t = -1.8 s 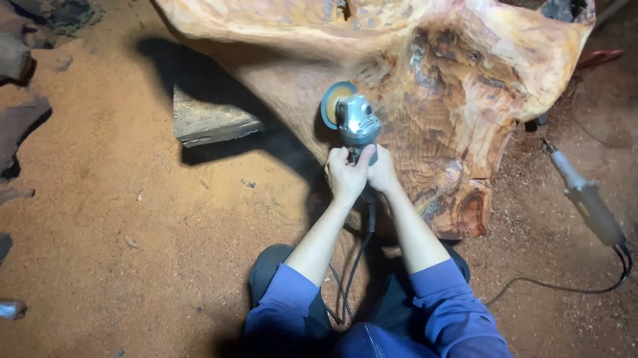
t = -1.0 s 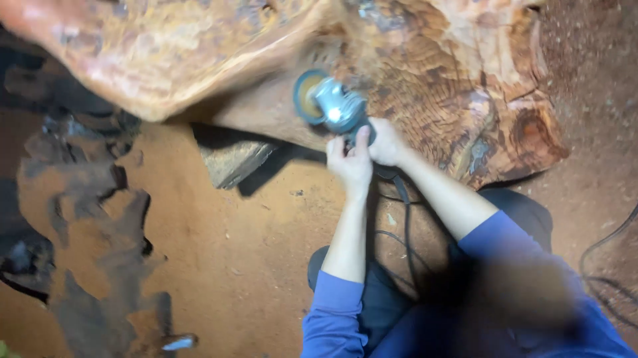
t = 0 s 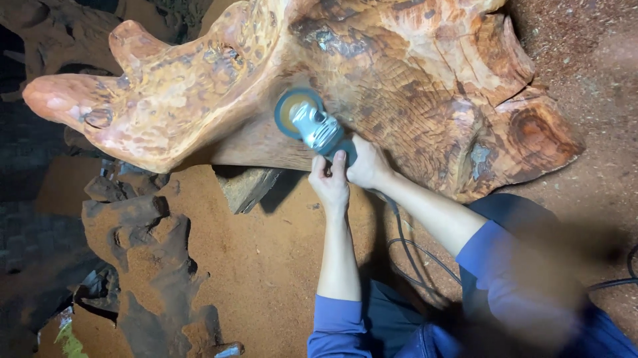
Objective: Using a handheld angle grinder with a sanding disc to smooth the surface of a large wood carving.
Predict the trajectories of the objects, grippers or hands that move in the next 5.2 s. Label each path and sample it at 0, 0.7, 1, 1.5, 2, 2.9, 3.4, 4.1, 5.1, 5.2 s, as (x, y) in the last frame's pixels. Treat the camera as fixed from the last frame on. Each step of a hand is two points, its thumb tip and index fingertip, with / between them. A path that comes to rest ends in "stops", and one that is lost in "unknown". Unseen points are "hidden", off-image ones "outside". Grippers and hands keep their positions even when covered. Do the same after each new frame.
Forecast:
teal and silver angle grinder with sanding disc: (323, 132) (321, 130) (304, 128) (305, 127) (308, 128) stops
left hand: (342, 152)/(340, 154) (340, 148)/(336, 158) (325, 148)/(322, 165) (330, 144)/(326, 167) (332, 146)/(327, 167) (333, 147)/(329, 164) stops
right hand: (348, 165)/(342, 146) (342, 162)/(342, 152) (324, 163)/(326, 152) (326, 161)/(333, 152) (328, 160)/(337, 153) (332, 164)/(338, 153) (331, 158)/(338, 150) (330, 160)/(340, 148) (329, 163)/(335, 153) (328, 163)/(334, 154)

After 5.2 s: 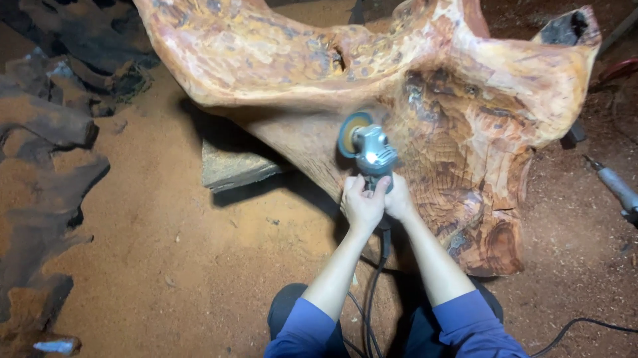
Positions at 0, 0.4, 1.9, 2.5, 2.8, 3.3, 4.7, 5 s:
teal and silver angle grinder with sanding disc: (374, 154) (368, 156) (393, 147) (387, 147) (380, 151) (381, 158) (379, 152) (372, 150)
left hand: (393, 179)/(373, 187) (385, 178)/(372, 186) (405, 174)/(390, 187) (404, 175)/(386, 181) (397, 175)/(383, 184) (396, 184)/(384, 190) (395, 172)/(385, 181) (388, 171)/(379, 180)
right hand: (368, 188)/(374, 184) (365, 192)/(372, 185) (389, 183)/(396, 182) (376, 182)/(387, 179) (377, 188)/(386, 180) (378, 194)/(388, 188) (383, 185)/(387, 174) (375, 183)/(380, 173)

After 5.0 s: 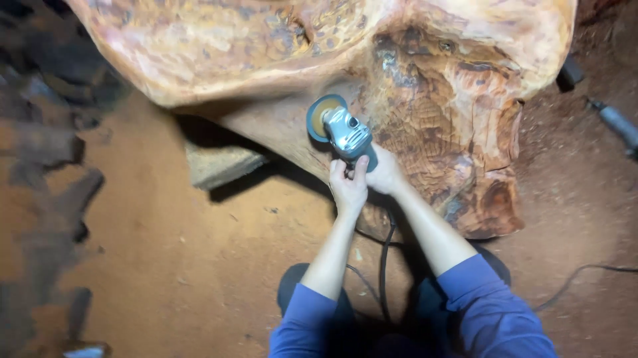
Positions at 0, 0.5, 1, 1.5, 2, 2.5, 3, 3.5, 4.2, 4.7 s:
teal and silver angle grinder with sanding disc: (348, 135) (348, 144) (368, 144) (366, 140) (357, 140) (360, 139) (363, 130) (360, 130) (364, 130) (368, 127)
left hand: (367, 157)/(358, 168) (365, 172)/(358, 181) (380, 173)/(374, 183) (377, 169)/(370, 178) (371, 169)/(363, 176) (368, 167)/(363, 176) (374, 155)/(372, 162) (372, 159)/(367, 167) (375, 160)/(366, 153) (378, 159)/(372, 151)
right hand: (354, 171)/(359, 159) (359, 176)/(369, 174) (374, 176)/(386, 176) (370, 174)/(379, 171) (359, 175)/(370, 168) (364, 177)/(378, 167) (361, 176)/(384, 161) (358, 176)/(378, 159) (360, 169)/(377, 157) (367, 170)/(385, 155)

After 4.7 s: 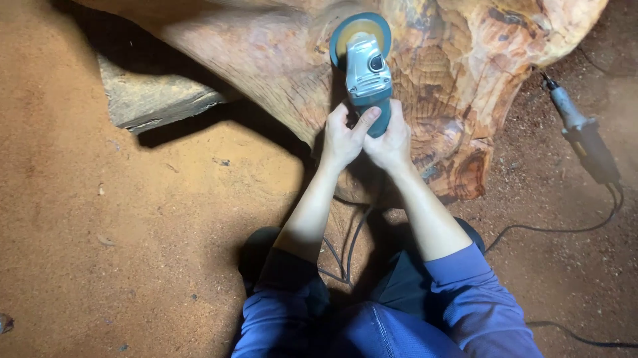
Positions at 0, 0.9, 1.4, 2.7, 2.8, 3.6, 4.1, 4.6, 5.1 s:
teal and silver angle grinder with sanding disc: (368, 74) (367, 88) (361, 89) (335, 118) (338, 115) (342, 125) (335, 131) (348, 131) (336, 138)
left hand: (377, 111)/(367, 103) (383, 115)/(363, 123) (378, 112)/(358, 120) (358, 134)/(353, 142) (359, 134)/(354, 142) (363, 147)/(351, 154) (353, 151)/(346, 155) (358, 153)/(344, 157) (347, 156)/(338, 163)
right hand: (357, 123)/(379, 110) (354, 132)/(368, 123) (351, 135)/(362, 121) (345, 159)/(351, 144) (346, 159)/(352, 144) (346, 168)/(352, 152) (340, 174)/(348, 155) (339, 174)/(350, 158) (341, 189)/(349, 159)

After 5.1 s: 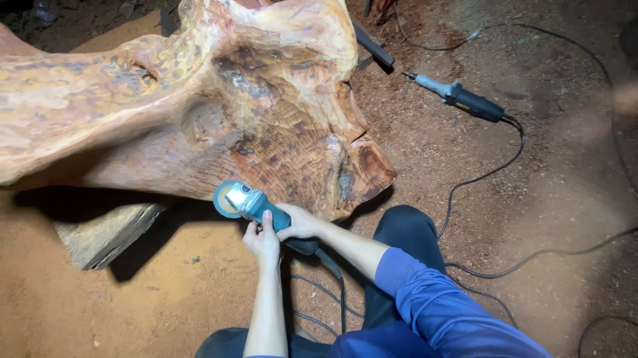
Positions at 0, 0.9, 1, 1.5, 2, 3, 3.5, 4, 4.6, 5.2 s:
teal and silver angle grinder with sanding disc: (250, 204) (251, 202) (259, 195) (243, 195) (233, 200) (235, 193) (238, 188) (240, 184) (248, 177) (248, 176)
left hand: (267, 211)/(267, 219) (270, 213)/(268, 218) (278, 209)/(274, 219) (259, 206)/(264, 213) (249, 206)/(253, 221) (254, 202)/(257, 209) (255, 197)/(257, 201) (258, 193)/(260, 197) (266, 187)/(263, 192) (264, 186)/(263, 194)
right hand: (275, 240)/(272, 212) (271, 243)/(275, 224) (273, 238)/(277, 222) (264, 232)/(273, 211) (264, 234)/(274, 211) (263, 229)/(268, 205) (258, 224)/(266, 201) (261, 222)/(269, 201) (260, 219)/(270, 198) (264, 219)/(274, 199)

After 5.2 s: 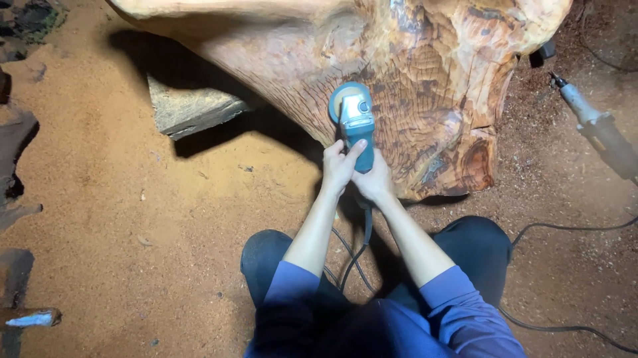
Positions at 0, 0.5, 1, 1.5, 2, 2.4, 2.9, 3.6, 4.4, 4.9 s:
teal and silver angle grinder with sanding disc: (357, 120) (339, 132) (335, 126) (344, 127) (349, 131) (377, 139) (348, 154) (358, 152) (370, 133) (371, 138)
left hand: (370, 140)/(362, 147) (346, 155)/(338, 158) (345, 144)/(342, 152) (353, 145)/(350, 156) (357, 149)/(354, 154) (383, 157)/(377, 162) (360, 177)/(346, 181) (369, 174)/(356, 180) (378, 155)/(373, 157) (381, 161)/(367, 168)
right hand: (346, 169)/(364, 156) (338, 179)/(351, 162) (340, 178)/(356, 161) (346, 178)/(359, 162) (345, 181)/(361, 164) (361, 182)/(378, 170) (339, 194)/(347, 183) (357, 187)/(365, 182) (358, 175)/(368, 167) (362, 177)/(367, 171)

